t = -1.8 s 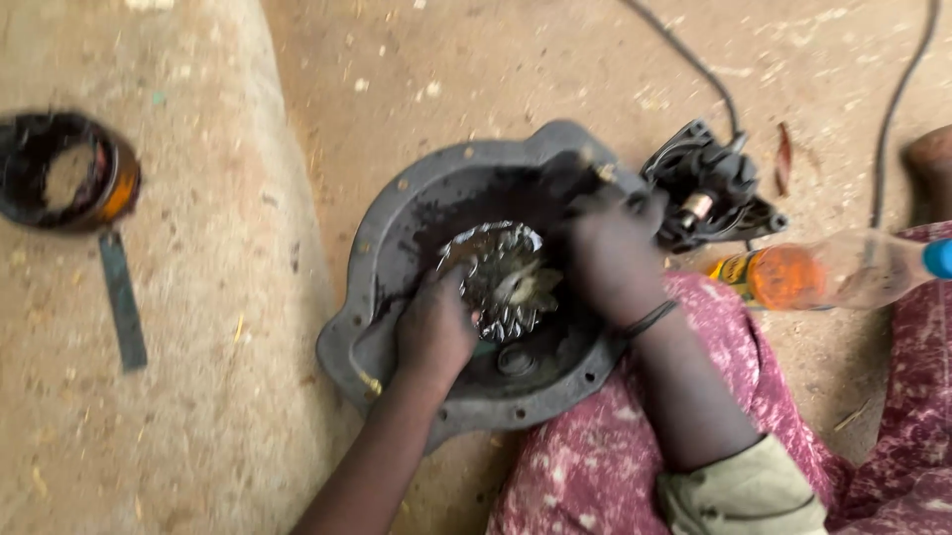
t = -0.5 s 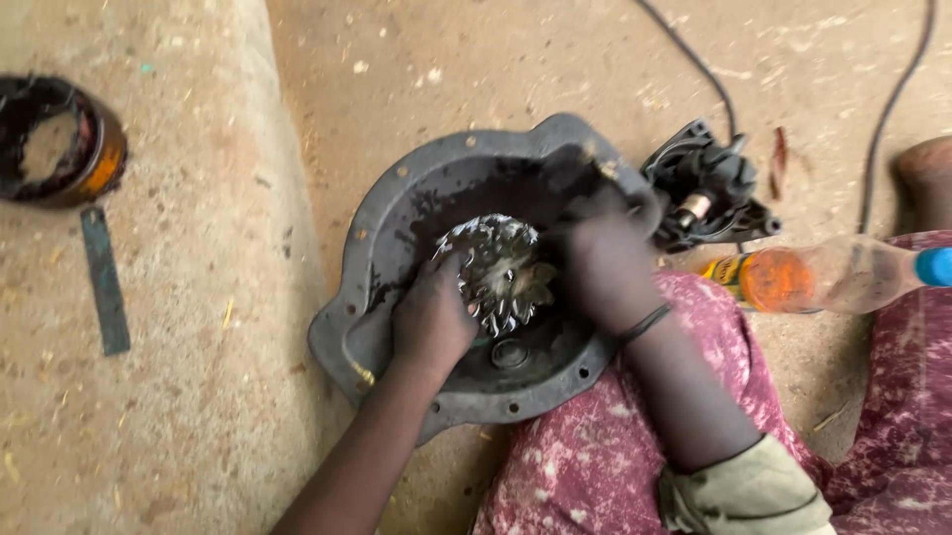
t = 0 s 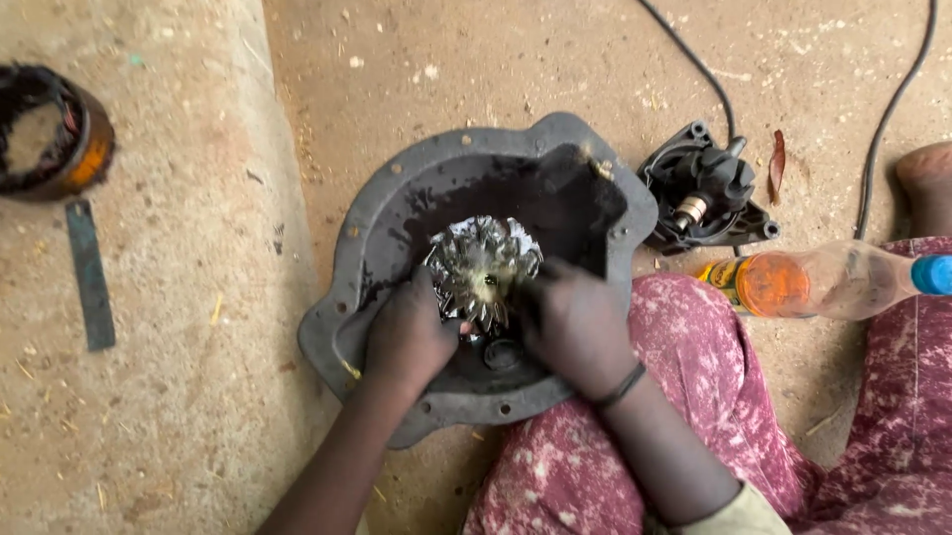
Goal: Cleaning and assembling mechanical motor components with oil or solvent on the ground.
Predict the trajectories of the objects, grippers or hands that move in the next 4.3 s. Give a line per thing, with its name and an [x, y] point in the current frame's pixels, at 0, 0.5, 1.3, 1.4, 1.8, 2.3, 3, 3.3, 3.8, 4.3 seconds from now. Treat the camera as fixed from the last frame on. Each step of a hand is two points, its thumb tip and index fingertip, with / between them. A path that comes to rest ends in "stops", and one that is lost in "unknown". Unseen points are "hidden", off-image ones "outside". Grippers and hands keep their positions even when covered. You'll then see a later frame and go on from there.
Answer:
small toothbrush: [521, 270] [467, 302] [512, 255] [473, 290] [497, 273] [499, 268] [488, 285] [474, 307] [507, 277] [492, 274]
left hand: [463, 327]/[427, 275] [474, 322]/[452, 293] [460, 295]/[448, 267] [461, 295]/[448, 264] [459, 298]/[442, 269] [468, 293]/[453, 270] [459, 293]/[447, 265] [460, 289]/[444, 266] [471, 288]/[468, 290] [466, 282]/[458, 281]
right hand: [524, 310]/[515, 290] [500, 330]/[500, 311] [526, 309]/[518, 289] [519, 315]/[511, 298] [513, 301]/[513, 292] [510, 294]/[514, 282] [507, 309]/[505, 297] [496, 317]/[506, 308] [516, 310]/[524, 298] [509, 316]/[509, 305]

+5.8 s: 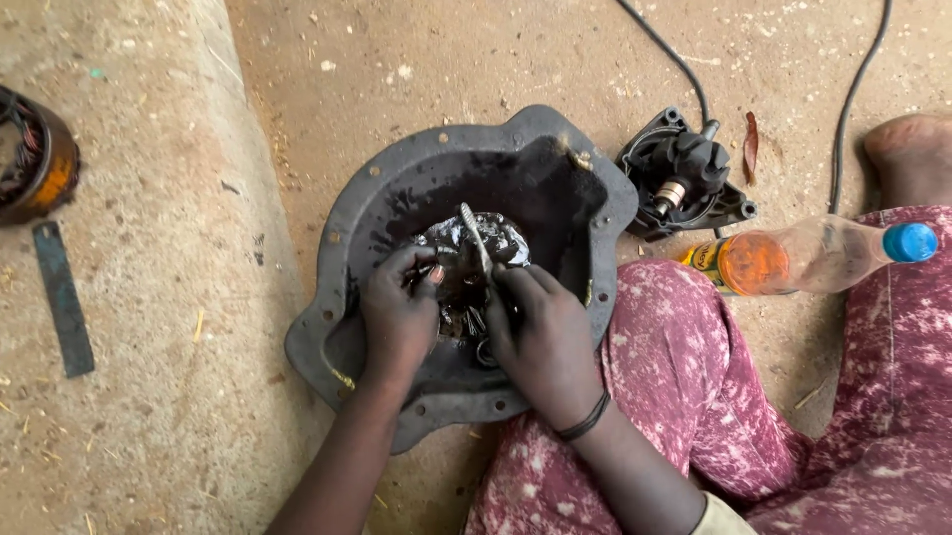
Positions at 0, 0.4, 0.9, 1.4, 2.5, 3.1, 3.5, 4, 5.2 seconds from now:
small toothbrush: [480, 247] [456, 251] [469, 272] [464, 248] [496, 268] [489, 265] [453, 275] [472, 278] [487, 267]
left hand: [434, 275]/[434, 255] [433, 277]/[437, 253] [438, 273]/[437, 246] [431, 286]/[440, 245] [422, 254]/[416, 240] [443, 272]/[440, 260] [439, 267]/[438, 256] [437, 266]/[430, 256] [415, 266]/[420, 256]
right hand: [499, 307]/[501, 283] [480, 317]/[480, 282] [487, 325]/[488, 293] [482, 312]/[484, 282] [502, 319]/[501, 297] [491, 312]/[495, 304] [480, 318]/[482, 298] [483, 314]/[482, 313] [506, 307]/[512, 308]

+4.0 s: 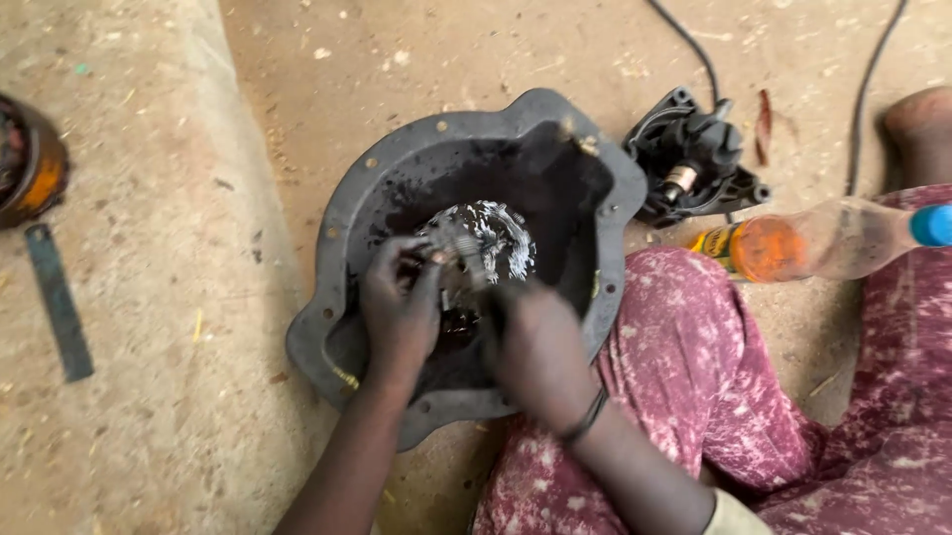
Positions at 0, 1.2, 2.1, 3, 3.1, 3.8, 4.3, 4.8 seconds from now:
finned metal fan wheel: [467, 266] [452, 265] [464, 253] [469, 254] [464, 261] [456, 249] stops
small toothbrush: [476, 270] [492, 259] [497, 253] [485, 237] [456, 253] [457, 219] [449, 229] [455, 247]
left hand: [440, 258]/[433, 248] [417, 259]/[422, 249] [441, 266]/[436, 277] [448, 268]/[443, 271] [447, 266]/[441, 263] [446, 266]/[437, 274] [443, 262]/[431, 271] [445, 265]/[438, 266]
right hand: [487, 307]/[486, 306] [511, 300]/[517, 301] [498, 290]/[495, 280] [474, 280]/[482, 265] [473, 311]/[475, 284] [471, 271]/[473, 248] [458, 284]/[462, 262] [467, 304]/[470, 285]

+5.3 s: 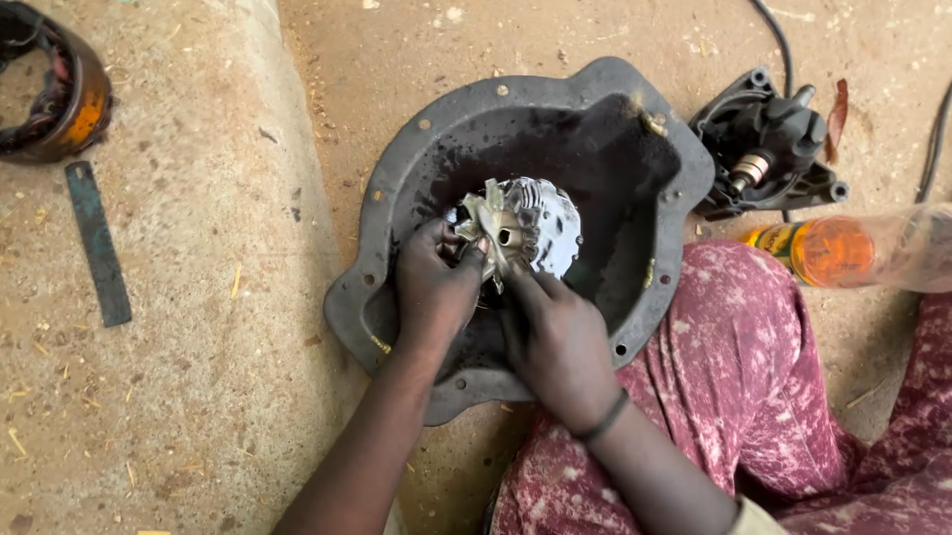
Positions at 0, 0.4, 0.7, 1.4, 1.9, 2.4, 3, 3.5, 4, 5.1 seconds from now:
finned metal fan wheel: [503, 236] [505, 236] [481, 248] [501, 239] [501, 242] [495, 248] [501, 247] [507, 239] [504, 238] [514, 252]
small toothbrush: [494, 239] [499, 237] [594, 205] [562, 274] [505, 261] [496, 272] [512, 237] [512, 238] [499, 225] [524, 246]
left hand: [481, 248]/[471, 246] [479, 252]/[470, 246] [481, 245]/[481, 230] [481, 249]/[446, 214] [477, 257]/[453, 212] [469, 256]/[449, 213] [480, 256]/[468, 220] [500, 254]/[472, 222] [496, 256]/[481, 225] [493, 252]/[482, 218]
right hand: [503, 298]/[503, 264] [504, 308]/[508, 266] [596, 265]/[601, 242] [570, 320]/[578, 305] [525, 293]/[519, 259] [528, 300]/[523, 279] [544, 295]/[536, 265] [529, 292]/[526, 271] [521, 271]/[519, 262] [536, 281]/[535, 274]

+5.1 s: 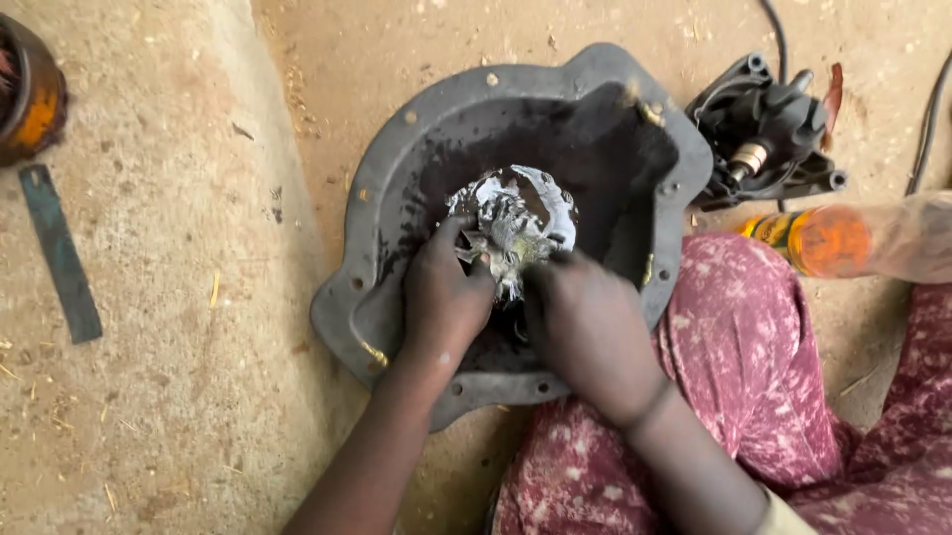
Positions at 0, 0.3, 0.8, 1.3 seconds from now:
small toothbrush: [518, 245] [496, 232] [503, 221] [505, 261]
right hand: [531, 283]/[529, 276] [527, 273]/[518, 258] [523, 280]/[522, 264] [528, 309]/[519, 278]

